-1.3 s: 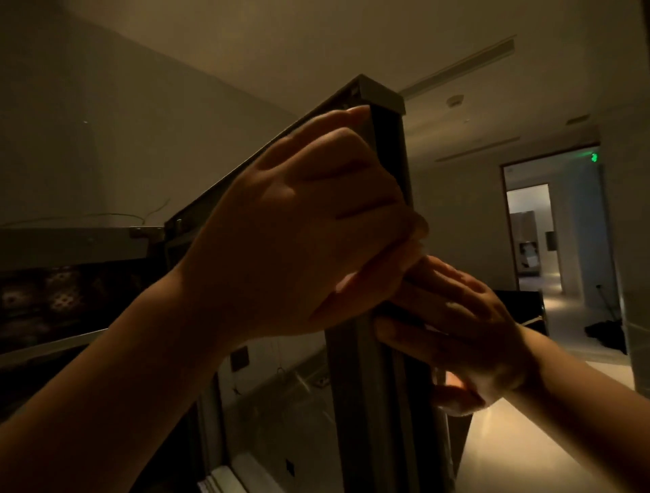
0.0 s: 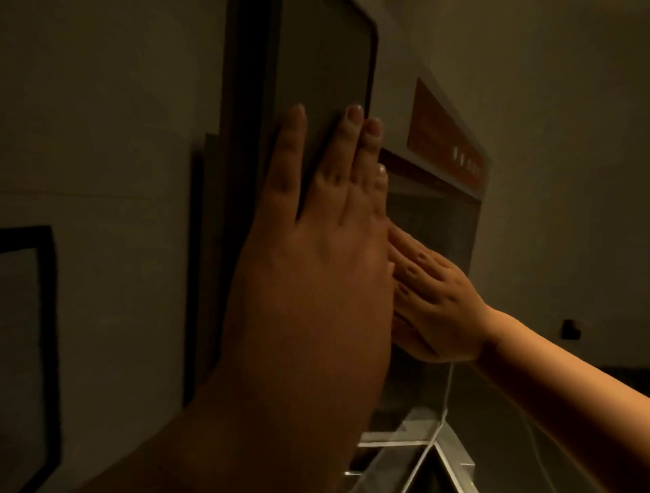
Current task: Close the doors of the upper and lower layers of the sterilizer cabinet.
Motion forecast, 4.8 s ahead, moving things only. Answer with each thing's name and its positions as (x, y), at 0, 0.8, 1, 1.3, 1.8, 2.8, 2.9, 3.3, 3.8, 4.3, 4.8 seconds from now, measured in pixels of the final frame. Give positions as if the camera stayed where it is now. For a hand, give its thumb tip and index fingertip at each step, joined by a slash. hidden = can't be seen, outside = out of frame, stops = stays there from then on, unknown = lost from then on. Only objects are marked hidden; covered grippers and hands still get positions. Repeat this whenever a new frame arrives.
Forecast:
dark glass cabinet door with red control panel: (396, 264) (332, 259) (332, 260) (329, 256) (325, 256) (327, 292) stops
silver-framed cabinet door with recessed handle: (450, 468) (450, 468) (450, 468) (450, 468) (450, 468) outside outside outside outside outside outside
right hand: (374, 301)/(363, 241) (339, 287)/(333, 252) (339, 288)/(335, 257) (335, 291)/(335, 260) (348, 310)/(345, 278) outside outside outside outside outside outside/(335, 465)

